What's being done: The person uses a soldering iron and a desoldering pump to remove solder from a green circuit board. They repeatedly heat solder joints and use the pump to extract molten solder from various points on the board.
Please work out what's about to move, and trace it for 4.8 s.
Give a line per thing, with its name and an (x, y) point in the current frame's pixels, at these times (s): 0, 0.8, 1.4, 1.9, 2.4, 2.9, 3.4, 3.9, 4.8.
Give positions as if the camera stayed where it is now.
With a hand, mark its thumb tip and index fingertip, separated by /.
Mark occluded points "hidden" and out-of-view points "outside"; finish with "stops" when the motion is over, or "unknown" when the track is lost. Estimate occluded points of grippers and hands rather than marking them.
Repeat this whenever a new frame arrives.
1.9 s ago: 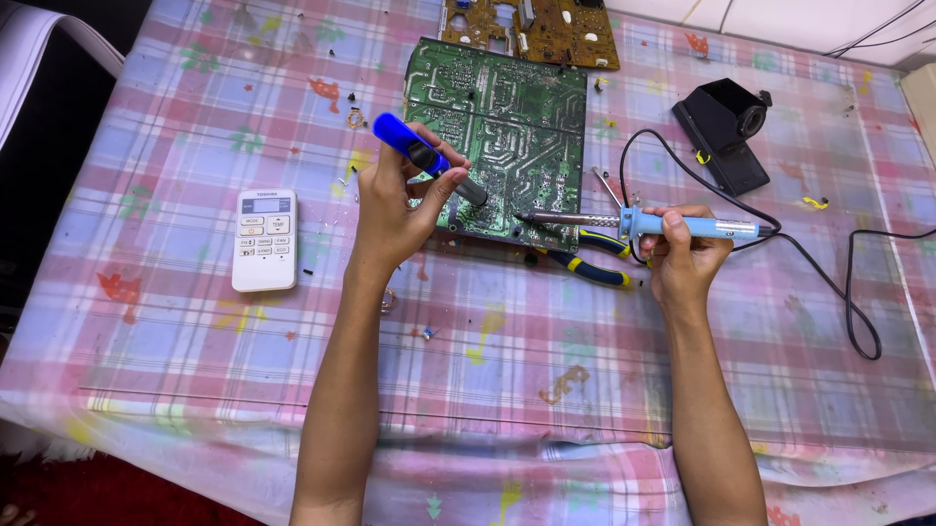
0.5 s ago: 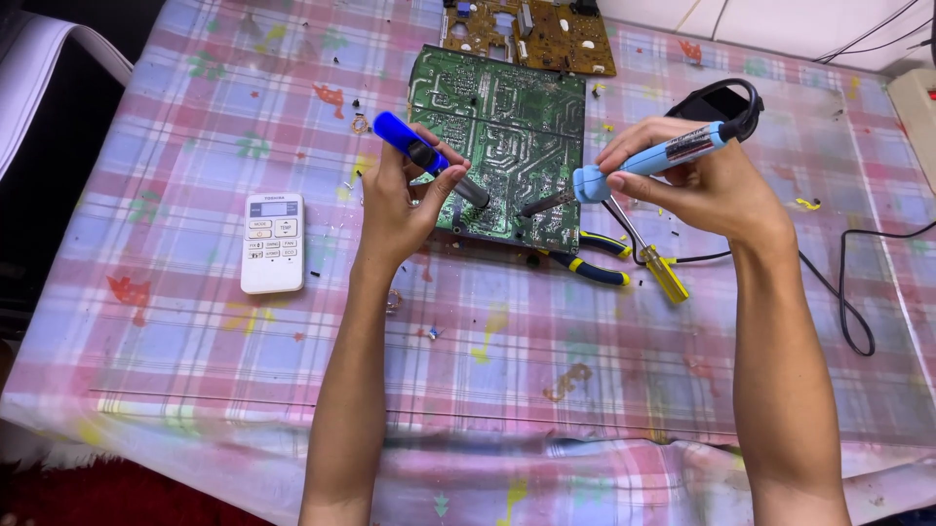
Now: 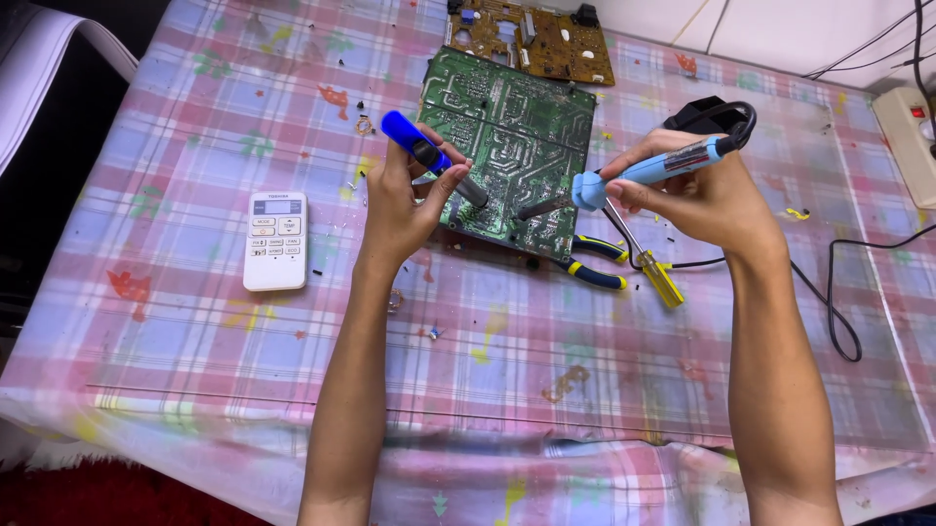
light blue soldering iron: (617, 180) (605, 192) (652, 195) (658, 220) stops
blue and grey desoldering pump: (433, 159) (380, 137) (379, 132) (424, 158) (440, 160) stops
left hand: (464, 166)/(439, 140) (402, 140)/(381, 123) (404, 137)/(376, 118) (451, 153)/(425, 138) (466, 160)/(444, 145) stops
right hand: (607, 190)/(608, 178) (595, 201)/(594, 193) (649, 188)/(650, 190) (679, 203)/(675, 211) (683, 208)/(678, 220) (682, 203)/(674, 214) (681, 204)/(674, 214) (679, 205)/(672, 215) (673, 199)/(667, 212)

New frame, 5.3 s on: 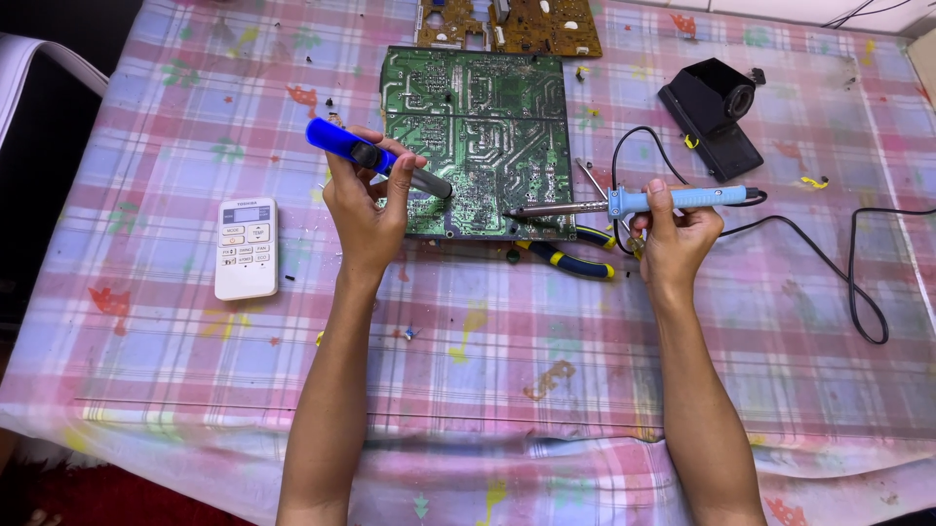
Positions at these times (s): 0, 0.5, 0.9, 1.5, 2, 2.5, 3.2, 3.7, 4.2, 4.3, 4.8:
light blue soldering iron: (636, 202) (643, 201) (650, 201) (640, 218) (625, 222) (627, 216) (625, 220) (627, 218) (624, 219) (628, 215) (637, 208)
right hand: (653, 180)/(646, 196) (665, 178)/(653, 192) (676, 179)/(664, 193) (660, 194)/(653, 211) (642, 203)/(636, 214) (640, 195)/(638, 208) (629, 202)/(635, 209) (625, 196)/(630, 206) (627, 200)/(638, 203) (631, 197)/(640, 202) (657, 185)/(652, 195)

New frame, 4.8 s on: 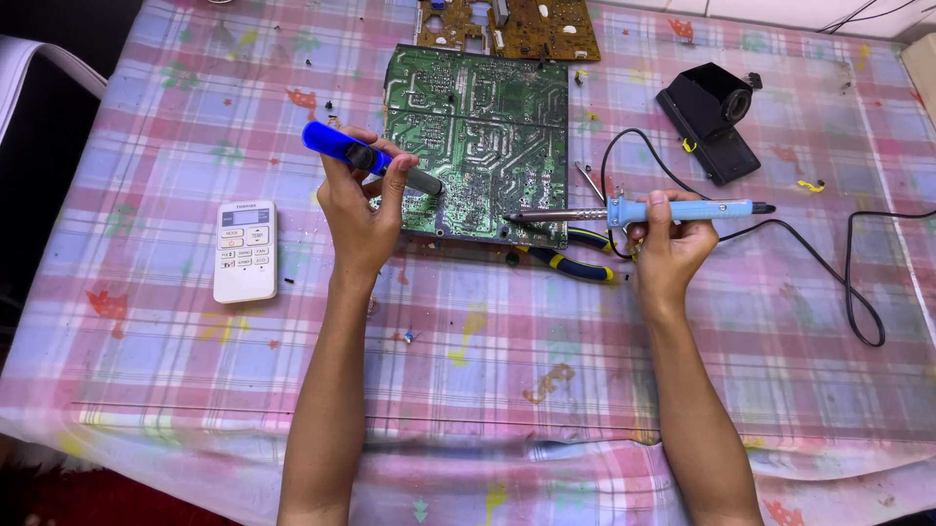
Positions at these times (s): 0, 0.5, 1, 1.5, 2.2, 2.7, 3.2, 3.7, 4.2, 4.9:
right hand: (656, 189)/(651, 199) (671, 188)/(662, 201) (675, 188)/(665, 199) (670, 187)/(660, 200) (668, 187)/(660, 201) (668, 188)/(659, 203) (664, 188)/(654, 202) (657, 190)/(649, 203) stops

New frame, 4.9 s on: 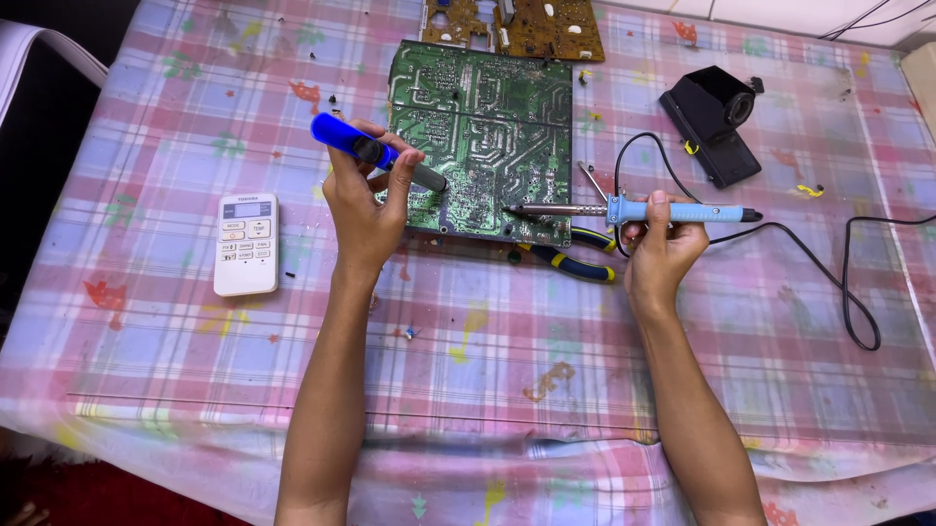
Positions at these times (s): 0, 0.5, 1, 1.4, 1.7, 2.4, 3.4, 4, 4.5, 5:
light blue soldering iron: (633, 210) (632, 213) (638, 213) (641, 213) (643, 213) (648, 209) (654, 205) (641, 207) (650, 205) (649, 206)
right hand: (660, 191)/(651, 202) (660, 193)/(650, 205) (664, 192)/(656, 204) (668, 192)/(659, 203) (671, 193)/(662, 204) (675, 190)/(667, 202) (682, 188)/(674, 198) (670, 189)/(661, 198) (676, 188)/(667, 198) (679, 188)/(672, 198)

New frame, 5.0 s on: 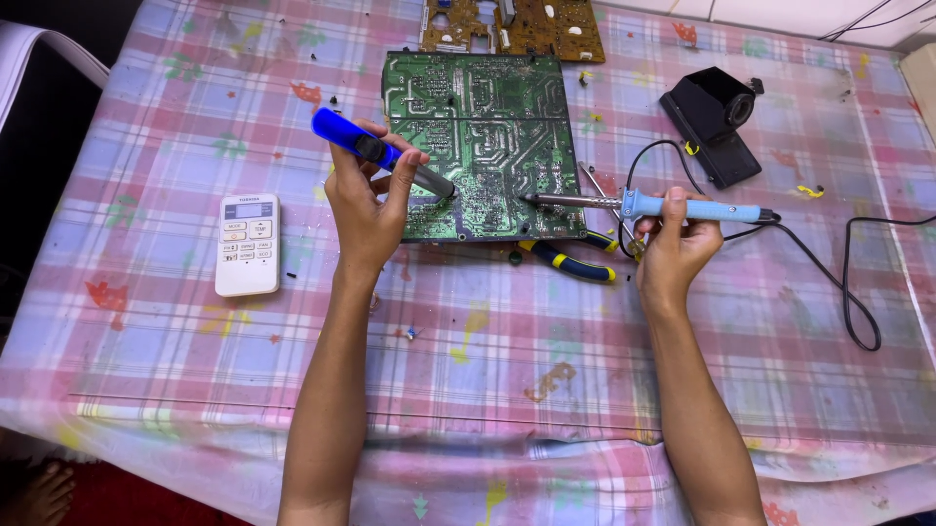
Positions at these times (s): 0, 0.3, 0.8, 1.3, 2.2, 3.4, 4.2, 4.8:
light blue soldering iron: (649, 206) (642, 207) (595, 219) (531, 192) (518, 226) (521, 225) (535, 214) (537, 213)
blue and grey desoldering pump: (383, 153) (308, 135) (336, 135) (307, 138) (313, 145) (322, 151) (320, 160) (328, 162)
left hand: (410, 149)/(379, 135) (356, 138)/(323, 127) (375, 140)/(348, 128) (352, 135)/(322, 124) (345, 136)/(309, 124) (365, 150)/(324, 137) (359, 154)/(316, 142) (368, 152)/(326, 143)
right hand: (680, 188)/(672, 198) (673, 198)/(662, 198) (614, 218)/(611, 209) (534, 196)/(544, 186) (524, 225)/(530, 217) (526, 222)/(532, 220) (539, 204)/(544, 199) (542, 208)/(543, 200)

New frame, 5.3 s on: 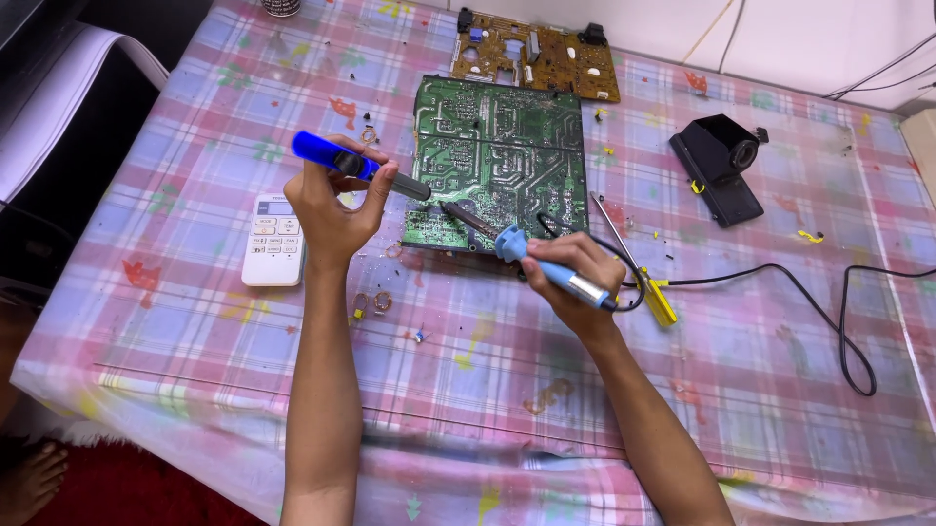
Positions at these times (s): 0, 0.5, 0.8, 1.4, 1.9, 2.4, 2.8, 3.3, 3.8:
light blue soldering iron: (522, 251) (514, 259) (511, 263) (506, 268) (506, 268) (519, 258) (517, 258) (523, 254) (516, 264)
right hand: (523, 256)/(532, 253) (517, 272)/(516, 268) (513, 276)/(509, 276) (510, 285)/(503, 288) (511, 284)/(503, 288) (523, 269)/(523, 266) (521, 265)/(526, 263) (526, 259)/(532, 257) (521, 277)/(524, 274)

